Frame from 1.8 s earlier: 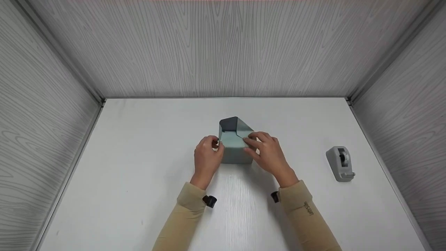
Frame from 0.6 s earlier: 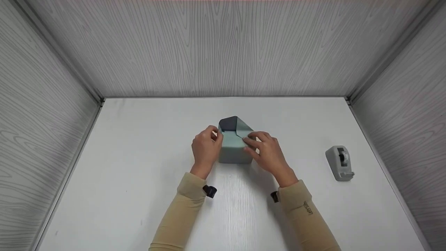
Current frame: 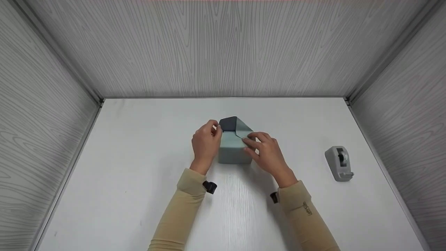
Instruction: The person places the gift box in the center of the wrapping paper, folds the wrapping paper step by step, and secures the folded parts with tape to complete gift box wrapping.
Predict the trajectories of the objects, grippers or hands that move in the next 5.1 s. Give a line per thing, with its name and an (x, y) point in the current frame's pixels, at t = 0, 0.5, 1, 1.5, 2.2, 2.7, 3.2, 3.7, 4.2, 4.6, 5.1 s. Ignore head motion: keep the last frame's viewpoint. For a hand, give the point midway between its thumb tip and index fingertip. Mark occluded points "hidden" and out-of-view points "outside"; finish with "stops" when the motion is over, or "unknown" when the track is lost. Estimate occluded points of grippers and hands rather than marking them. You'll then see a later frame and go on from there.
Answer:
left hand: (216, 123) (218, 131) (226, 135) (232, 139) (222, 147) (229, 144) (233, 141) (231, 141) (224, 126) stops

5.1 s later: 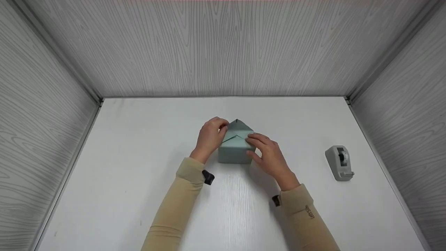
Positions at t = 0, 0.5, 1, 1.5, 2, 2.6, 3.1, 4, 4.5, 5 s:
left hand: (225, 123) (228, 122) (232, 119) (233, 125) (232, 137) (232, 144) (231, 143) (227, 141) stops
right hand: (244, 142) (243, 143) (244, 142) (244, 142) (245, 141) (244, 142) (244, 139) (243, 139) (244, 140) (282, 141)

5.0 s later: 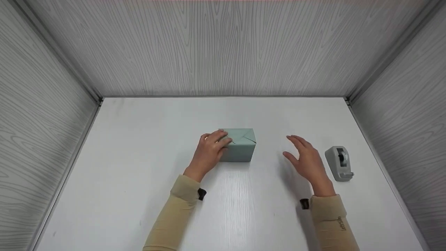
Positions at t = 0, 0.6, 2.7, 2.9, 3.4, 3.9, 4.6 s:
right hand: (282, 142) (342, 156) (348, 163) (346, 165) (351, 170) (348, 174) (349, 175)

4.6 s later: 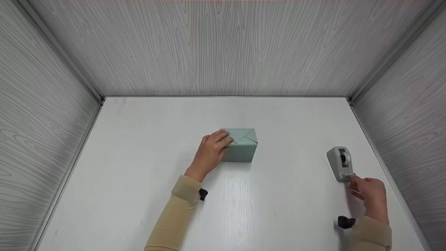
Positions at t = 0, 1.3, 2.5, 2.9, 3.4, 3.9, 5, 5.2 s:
piece of clear tape: (350, 175) (348, 176) (244, 153) (237, 145) stops
right hand: (351, 175) (348, 177) (244, 160) (236, 151) stops

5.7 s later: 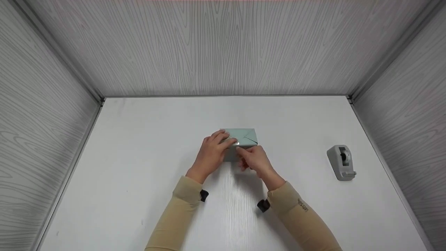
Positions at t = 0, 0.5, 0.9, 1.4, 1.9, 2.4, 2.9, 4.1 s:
gift box in mint green wrapping paper: (238, 145) (238, 145) (237, 145) (237, 145) (237, 145) (237, 145) (241, 159) hidden
left hand: (229, 141) (229, 141) (232, 143) (234, 139) (225, 139) (219, 144) (222, 148) unknown
right hand: (234, 151) (240, 158) (251, 154) (252, 144) (252, 142) (252, 145) (255, 153) unknown

